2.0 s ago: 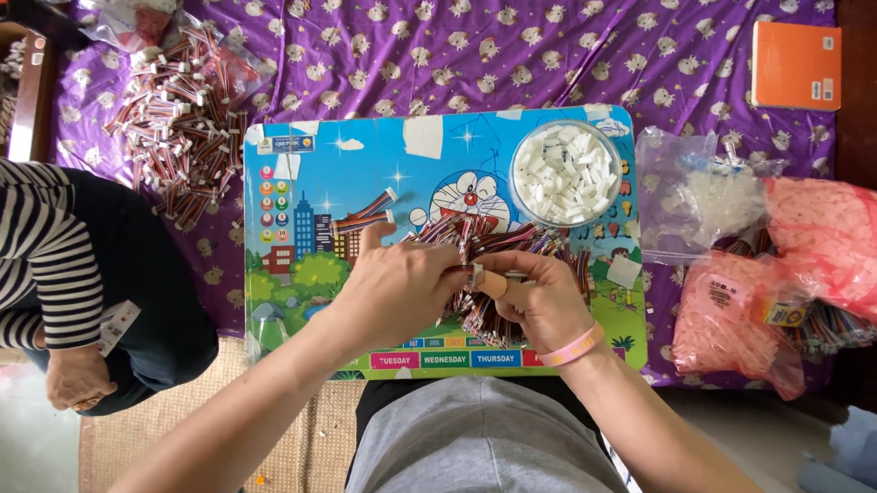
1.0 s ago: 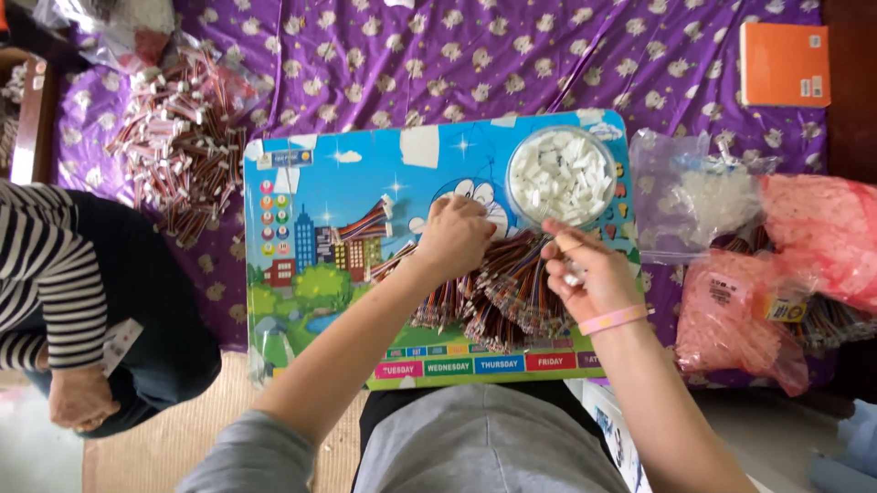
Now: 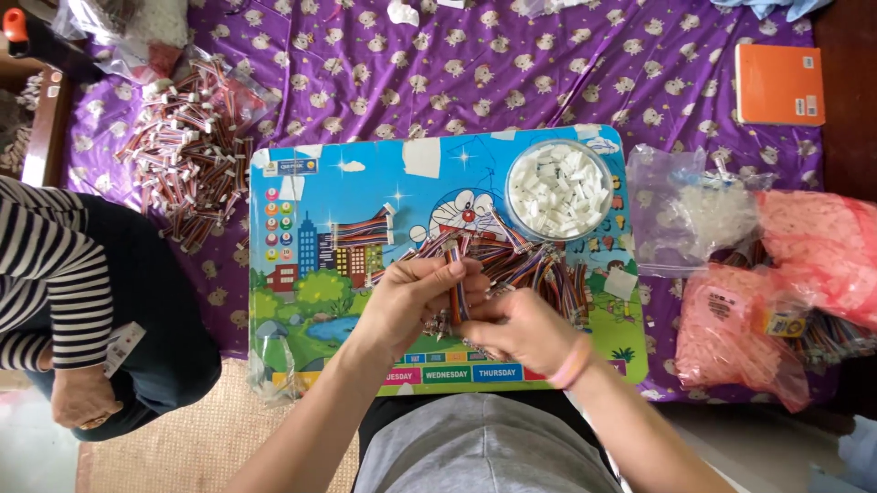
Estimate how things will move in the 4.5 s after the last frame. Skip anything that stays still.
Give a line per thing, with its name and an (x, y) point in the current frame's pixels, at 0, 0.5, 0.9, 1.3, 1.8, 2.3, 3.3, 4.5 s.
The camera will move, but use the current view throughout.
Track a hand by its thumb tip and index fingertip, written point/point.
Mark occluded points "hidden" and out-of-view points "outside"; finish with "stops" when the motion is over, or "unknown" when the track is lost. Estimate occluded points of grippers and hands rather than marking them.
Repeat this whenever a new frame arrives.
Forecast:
multicolored ribbon wire: (458, 288) (471, 287) (455, 277) (468, 300) (476, 316) (465, 312) (462, 312) (456, 302)
handful of white plastic connectors: (495, 317) (502, 303) (508, 290) (513, 313) (506, 306) hidden hidden hidden
left hand: (478, 258)/(481, 280) (483, 283)/(487, 294) (450, 267)/(464, 276) (472, 310)/(481, 318) (482, 331)/(481, 344) (466, 320)/(466, 331) (464, 323)/(469, 327) (449, 299)/(454, 312)
right hand: (459, 331)/(458, 337) (481, 262)/(476, 275) (502, 271)/(474, 252) (482, 293)/(466, 278) (482, 316)/(462, 297) (495, 314)/(479, 298) (486, 315)/(476, 303) (465, 304)/(459, 293)

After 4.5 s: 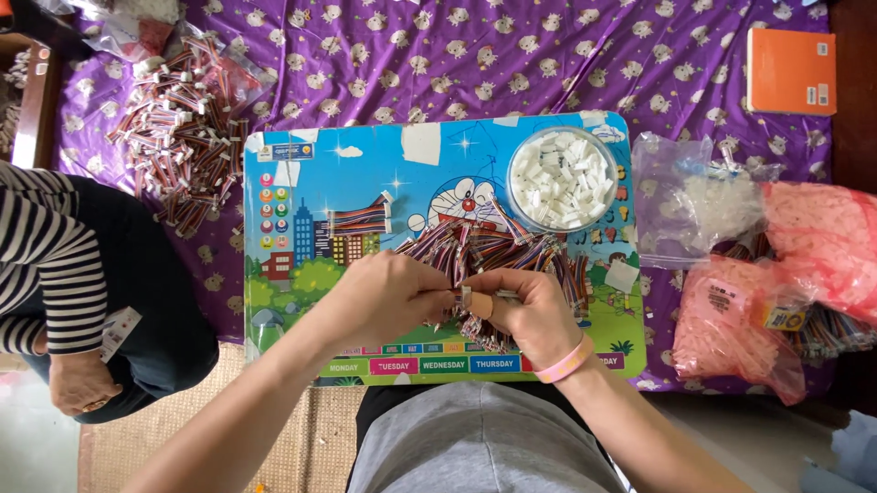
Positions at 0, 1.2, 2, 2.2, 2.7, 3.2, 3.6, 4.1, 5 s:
multicolored ribbon wire: (455, 296) (356, 214) stops
multicolored ribbon wire: hidden (494, 235) (458, 247) (471, 283) (466, 318) (466, 285) (456, 278) (463, 278) (465, 299)
handful of white plastic connectors: hidden hidden hidden hidden hidden hidden (505, 274) (511, 296) hidden
left hand: (448, 292)/(452, 306) (487, 238)/(492, 245) (449, 219)/(469, 221) (497, 261)/(485, 301) (505, 291)/(484, 331) (487, 271)/(493, 291) (458, 259)/(471, 269) (472, 285)/(479, 293) (471, 312)/(477, 318)
right hand: (464, 297)/(458, 286) (516, 246)/(504, 258) (475, 289)/(472, 312) (518, 257)/(505, 279) (473, 261)/(470, 270) (479, 244)/(473, 252) (508, 251)/(483, 238) (495, 272)/(477, 270) (487, 290)/(474, 276)

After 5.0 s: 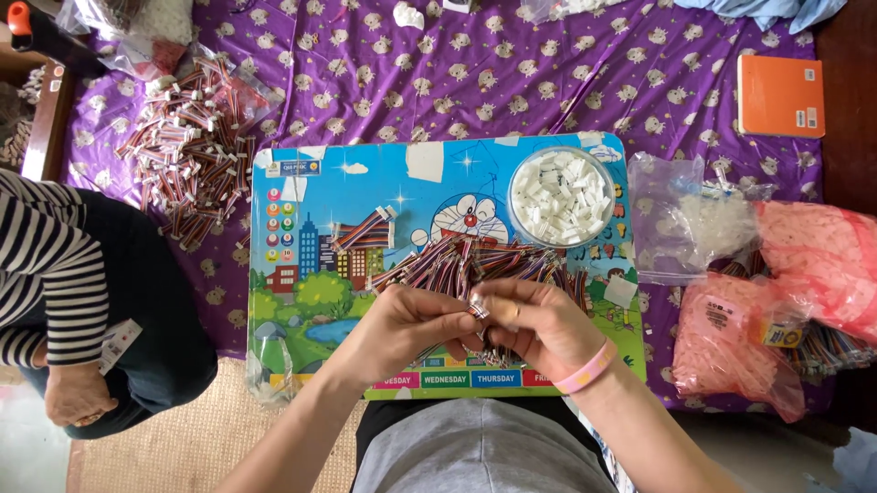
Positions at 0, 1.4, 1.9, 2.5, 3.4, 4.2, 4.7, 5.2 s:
multicolored ribbon wire: (470, 312) (464, 324) (464, 321) (465, 314) (456, 300) (352, 210) stops
multicolored ribbon wire: hidden hidden hidden hidden hidden hidden (482, 264) (450, 289)
left hand: (476, 325)/(482, 331) (463, 332)/(469, 337) (465, 334)/(471, 337) (465, 316)/(468, 329) (455, 293)/(453, 319) (482, 249)/(480, 242) (474, 287)/(479, 276) (456, 276)/(470, 286)
right hand: (491, 304)/(478, 291) (488, 332)/(477, 315) (486, 323)/(479, 313) (472, 312)/(467, 308) (472, 300)/(471, 290) (555, 241)/(541, 248) (470, 303)/(463, 306) (453, 336)/(459, 346)

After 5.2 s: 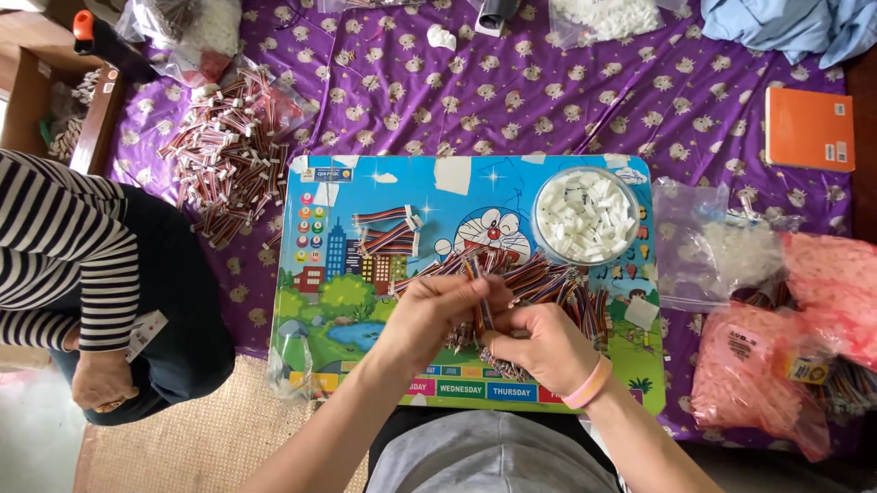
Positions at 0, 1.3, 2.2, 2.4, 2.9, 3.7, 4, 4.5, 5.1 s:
multicolored ribbon wire: (480, 294) (486, 325) (489, 305) (479, 302) (487, 313) (485, 331) (444, 349) (445, 341) (478, 333)
left hand: (488, 281)/(501, 292) (514, 296)/(520, 312) (495, 305)/(504, 308) (481, 297)/(494, 303) (490, 319)/(499, 327) (489, 337)/(495, 344) (486, 344)/(488, 351) stops
right hand: (478, 341)/(483, 352) (502, 275)/(495, 279) (498, 284)/(489, 281) (525, 287)/(488, 266) (513, 293)/(498, 290) (502, 334)/(490, 317) (512, 330)/(498, 314) (510, 338)/(494, 323) (501, 342)/(496, 328)

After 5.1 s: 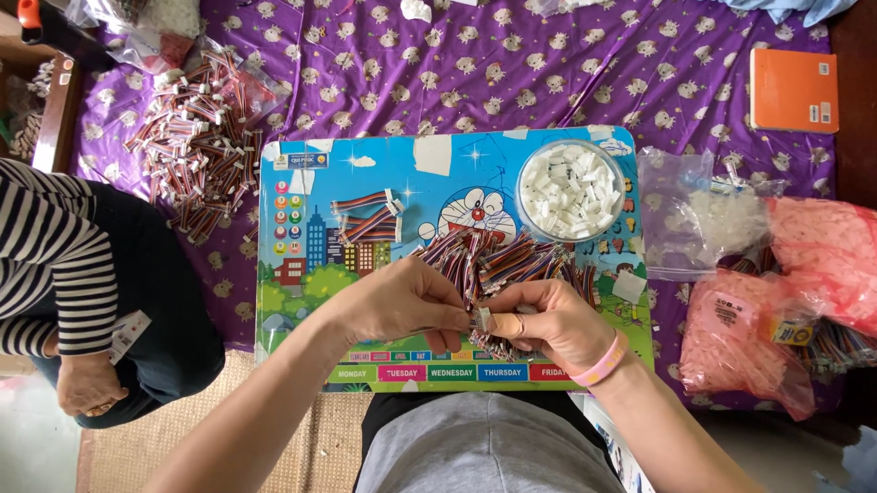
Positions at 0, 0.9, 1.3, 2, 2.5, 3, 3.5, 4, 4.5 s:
multicolored ribbon wire: (459, 320) (464, 303) (464, 299) (379, 219) stops
multicolored ribbon wire: hidden hidden hidden hidden (486, 248) (473, 273) (476, 321) (481, 289) (472, 303)
handful of white plastic connectors: hidden hidden hidden (587, 275) (567, 295) hidden hidden hidden (507, 303)
left hand: (468, 324)/(471, 331) (460, 304)/(468, 325) (462, 300)/(456, 321) (485, 257)/(482, 256) (481, 277)/(477, 267) (493, 296)/(492, 315) (500, 303)/(503, 322) (483, 287)/(490, 292) (475, 309)/(483, 317)
right hand: (487, 326)/(481, 313) (476, 306)/(473, 292) (472, 300)/(468, 288) (576, 229)/(562, 234) (547, 254)/(538, 261) (474, 319)/(479, 337) (503, 274)/(491, 290) (511, 253)/(485, 246) (506, 272)/(478, 267)

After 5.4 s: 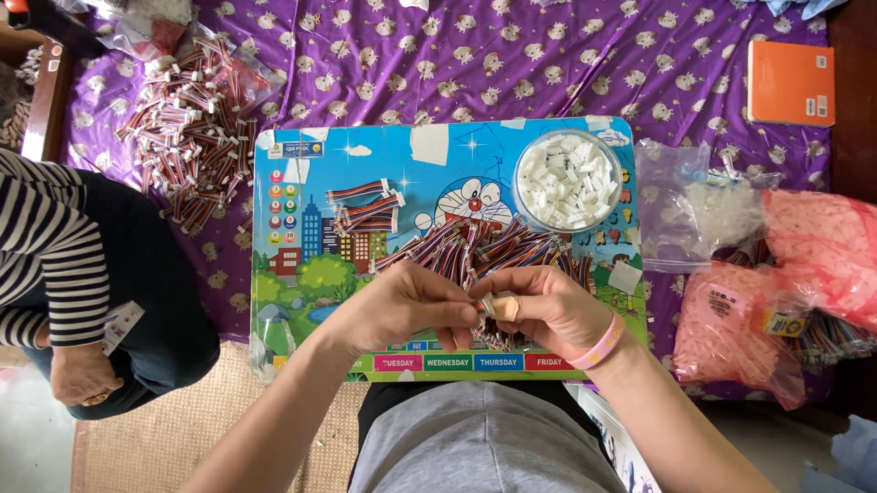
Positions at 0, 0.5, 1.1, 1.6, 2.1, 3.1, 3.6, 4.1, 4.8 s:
multicolored ribbon wire: (473, 310) (435, 321) (466, 308) (468, 306) (466, 300) (463, 289) (459, 292) (342, 185) (342, 185)
left hand: (476, 318)/(482, 324) (468, 319)/(472, 324) (469, 320)/(473, 324) (469, 316)/(473, 320) (465, 309)/(468, 314) (457, 293)/(463, 309) (457, 294)/(447, 319) (483, 256)/(478, 243) (486, 256)/(477, 270)
right hand: (488, 309)/(473, 293) (497, 309)/(480, 297) (496, 312)/(479, 296) (487, 308)/(479, 295) (480, 302)/(475, 294) (473, 291)/(470, 278) (463, 290)/(463, 282) (570, 219)/(555, 224) (513, 291)/(508, 303)

